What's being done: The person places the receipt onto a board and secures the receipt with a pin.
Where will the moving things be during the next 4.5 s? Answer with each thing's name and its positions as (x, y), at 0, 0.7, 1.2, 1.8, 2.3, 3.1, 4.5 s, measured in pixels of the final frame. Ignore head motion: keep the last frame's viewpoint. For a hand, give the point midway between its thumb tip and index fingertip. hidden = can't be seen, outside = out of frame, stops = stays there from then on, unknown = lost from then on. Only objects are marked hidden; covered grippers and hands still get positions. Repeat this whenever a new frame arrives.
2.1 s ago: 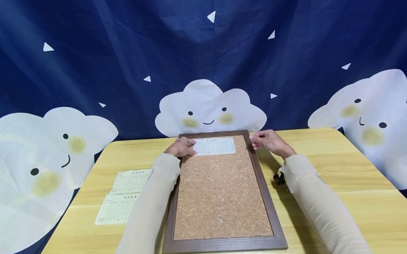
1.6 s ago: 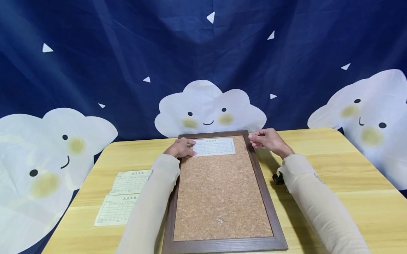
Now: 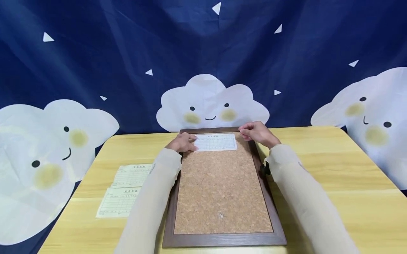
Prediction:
silver thumbtack: (240, 131) (234, 128) (233, 127) (229, 127) (226, 127) (221, 129) (215, 133)
right hand: (240, 131) (234, 128) (232, 127) (227, 127) (225, 127) (219, 128) (213, 132)

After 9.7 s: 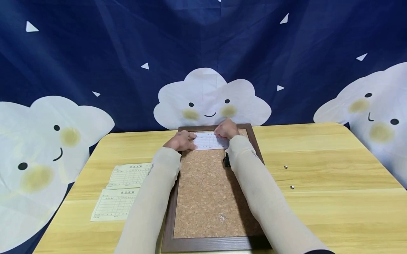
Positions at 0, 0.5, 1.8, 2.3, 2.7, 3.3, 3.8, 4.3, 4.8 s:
right hand: (217, 134) (216, 134) (217, 136) (218, 136) (219, 136) (218, 136) (219, 135) (224, 137) (227, 138)

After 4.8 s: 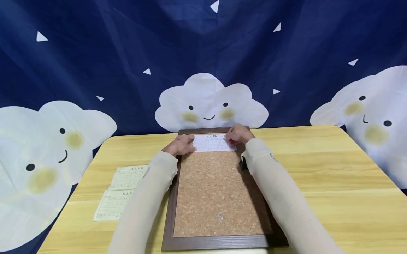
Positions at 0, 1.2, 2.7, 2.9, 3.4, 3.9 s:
left hand: (194, 142) (191, 142) (177, 152) (173, 154) (162, 157) (152, 161)
right hand: (226, 139) (230, 140) (251, 153) (254, 156) (258, 165) (261, 171)

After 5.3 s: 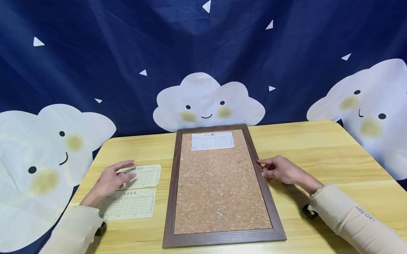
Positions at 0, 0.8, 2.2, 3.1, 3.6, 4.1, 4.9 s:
pale yellow receipt: (137, 177) (137, 177) (136, 176) (137, 174) (136, 172) (136, 171) (135, 168)
left hand: (132, 168) (123, 173) (119, 178) (120, 175) (120, 175) (120, 172) (115, 167)

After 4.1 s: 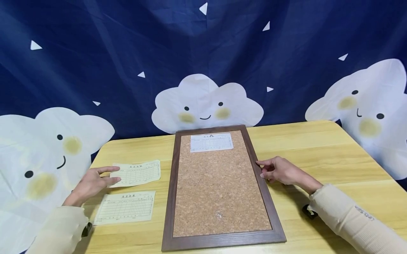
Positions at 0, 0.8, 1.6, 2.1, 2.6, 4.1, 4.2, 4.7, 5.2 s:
pale yellow receipt: (135, 174) (134, 170) (136, 167) (137, 165) (139, 164) (147, 162) (148, 161) stops
left hand: (118, 174) (113, 170) (115, 167) (116, 166) (117, 165) (126, 162) (126, 161) (128, 161) (131, 161)
right hand: (258, 170) (258, 170) (258, 170) (258, 171) (258, 171) (252, 163) (250, 162) (242, 158) (231, 158)

